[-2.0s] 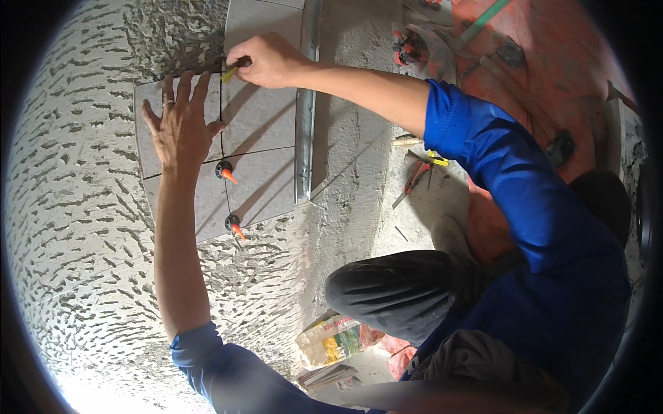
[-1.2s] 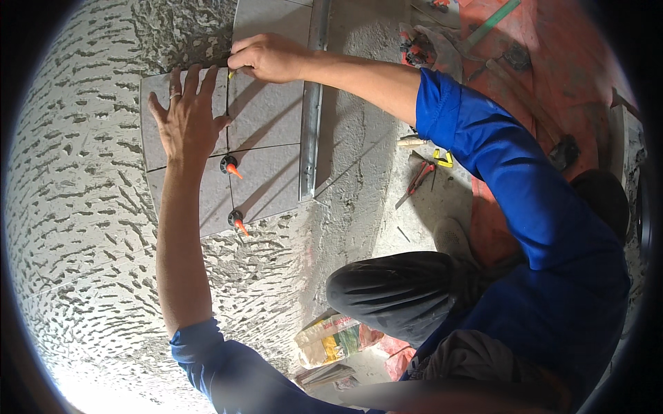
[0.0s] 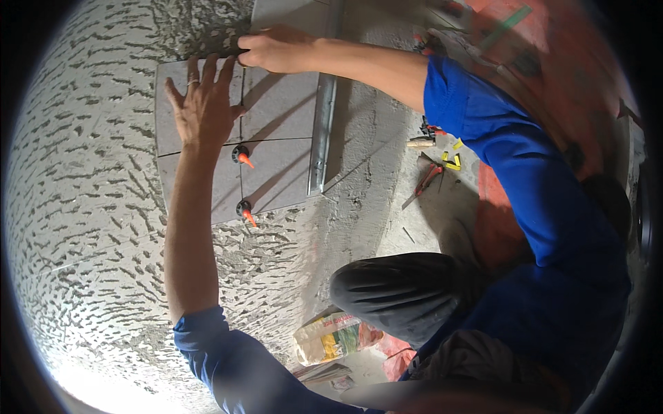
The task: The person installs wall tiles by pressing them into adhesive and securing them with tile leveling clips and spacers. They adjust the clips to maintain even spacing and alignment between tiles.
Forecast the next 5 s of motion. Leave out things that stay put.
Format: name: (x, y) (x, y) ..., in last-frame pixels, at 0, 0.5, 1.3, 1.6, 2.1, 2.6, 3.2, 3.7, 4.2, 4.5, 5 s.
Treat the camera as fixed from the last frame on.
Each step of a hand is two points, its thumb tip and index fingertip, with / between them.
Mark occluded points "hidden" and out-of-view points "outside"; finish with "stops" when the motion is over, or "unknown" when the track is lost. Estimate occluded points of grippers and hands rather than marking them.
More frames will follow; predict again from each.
left hand: (233, 106)/(230, 58) (235, 107)/(230, 58) (161, 143)/(146, 139) (162, 144)/(150, 144) (161, 144)/(148, 145) (167, 146)/(151, 150) (167, 146)/(153, 150) (164, 153)/(150, 152) (153, 147)/(154, 143) (159, 146)/(159, 142) (166, 144)/(159, 142)
right hand: (244, 65)/(254, 58) (254, 60)/(236, 54) (243, 71)/(244, 60) (237, 127)/(243, 120) (234, 126)/(245, 119) (234, 126)/(245, 116) (237, 129)/(249, 119) (238, 126)/(246, 115) (240, 125)/(253, 114) stops

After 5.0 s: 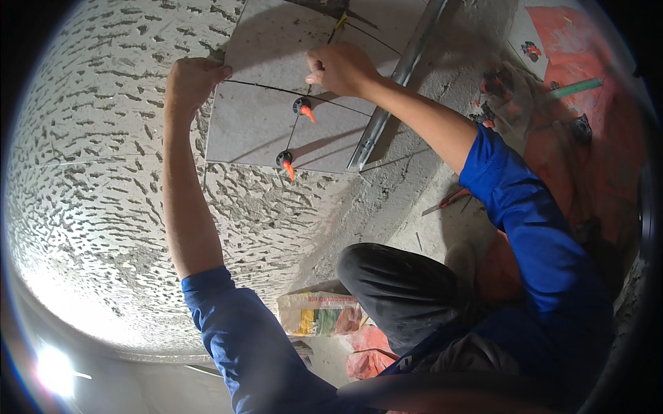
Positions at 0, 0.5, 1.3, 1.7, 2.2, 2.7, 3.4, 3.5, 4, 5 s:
left hand: (227, 72)/(219, 68) (223, 70)/(219, 59) (223, 74)/(215, 56) (223, 75)/(216, 56) (222, 73)/(215, 59) (220, 74)/(214, 59) (217, 64)/(214, 53) (214, 58)/(211, 52) (205, 67)/(214, 55) (194, 82)/(200, 68)
right hand: (308, 79)/(326, 73) (307, 79)/(326, 73) (308, 81)/(325, 73) (307, 79)/(325, 74) (309, 78)/(323, 73) (322, 88)/(331, 85) (418, 107)/(417, 105) (438, 109)/(437, 105) (441, 110)/(439, 106) (249, 47)/(235, 57)

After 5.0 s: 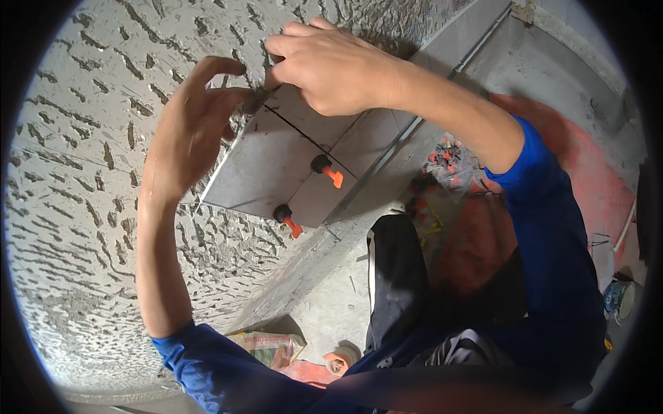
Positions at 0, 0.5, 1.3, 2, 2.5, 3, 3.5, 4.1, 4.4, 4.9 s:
left hand: (234, 92)/(239, 74) (146, 279)/(129, 278) (181, 262)/(167, 260) (184, 272)/(178, 267) (185, 271)/(179, 265) (183, 272)/(179, 266) (177, 271)/(174, 264) (175, 260)/(173, 260) (177, 260)/(173, 260) (184, 267)/(179, 263)
right hand: (305, 79)/(278, 80) (299, 102)/(280, 89) (304, 150)/(282, 112) (330, 158)/(299, 113) (308, 166)/(295, 118) (311, 165)/(300, 114) (301, 166)/(297, 115) (324, 149)/(313, 98) (327, 145)/(312, 96) (364, 91)/(369, 53)

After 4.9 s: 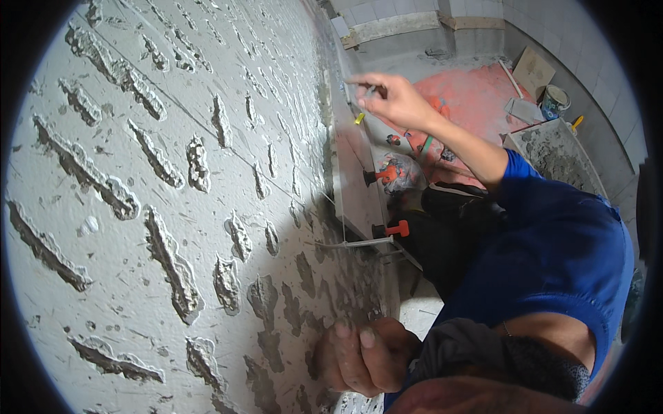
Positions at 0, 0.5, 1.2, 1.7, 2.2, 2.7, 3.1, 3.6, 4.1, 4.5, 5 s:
left hand: (363, 337)/(359, 331) (372, 331)/(361, 326) (353, 337)/(356, 327) (369, 338)/(352, 327) (347, 308)/(330, 321) (337, 262)/(318, 278) (324, 268)/(296, 285) (313, 279)/(294, 294) (313, 281)/(292, 294) (310, 277)/(293, 291) (310, 273)/(296, 287)
right hand: (363, 104)/(348, 83) (346, 68)/(345, 59) (356, 188)/(341, 185) (350, 192)/(345, 187) (347, 188)/(343, 185) (333, 198)/(318, 192) (354, 203)/(341, 199) (349, 259)/(330, 260) (336, 256)/(318, 265) (322, 255)/(315, 261) (320, 257)/(318, 260)

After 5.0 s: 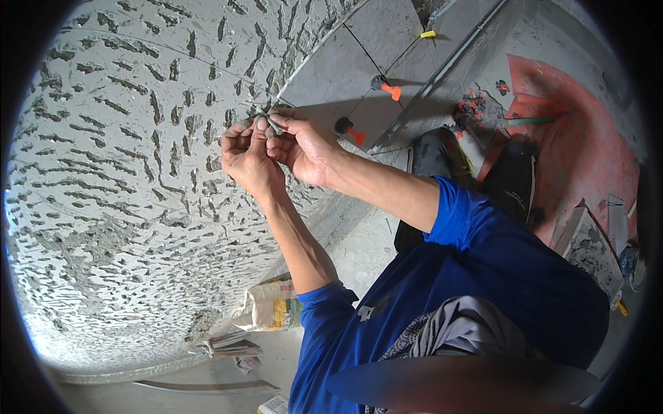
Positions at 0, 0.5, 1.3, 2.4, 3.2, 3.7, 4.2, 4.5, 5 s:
left hand: (259, 120)/(246, 123) (257, 121)/(245, 123) (264, 122)/(249, 125) (293, 101)/(264, 111) (297, 103)/(265, 117) (269, 165)/(250, 169) (284, 166)/(273, 166) stops
right hand: (275, 114)/(274, 115) (274, 115)/(270, 116) (310, 139)/(304, 135) (364, 78)/(355, 68) (375, 79)/(374, 71) (411, 50)/(407, 44) outside outside outside

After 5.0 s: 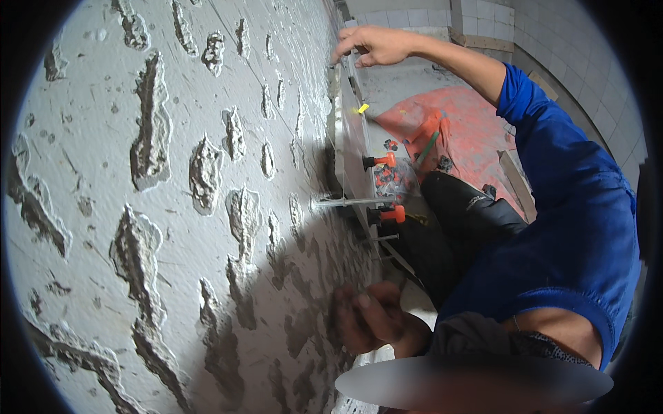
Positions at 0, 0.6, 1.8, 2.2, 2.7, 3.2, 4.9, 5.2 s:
left hand: (360, 297)/(355, 296) (361, 298)/(356, 294) (354, 298)/(358, 292) (358, 295)/(359, 289) (358, 292)/(369, 284) (362, 291)/(373, 282) (371, 284)/(385, 275) (374, 281)/(386, 272)
right hand: (361, 66)/(336, 61) (357, 82)/(333, 81) (354, 87)/(339, 82) (354, 88)/(340, 80) (355, 87)/(344, 77) (357, 84)/(345, 73) (384, 105)/(382, 98) (380, 100)/(382, 93)

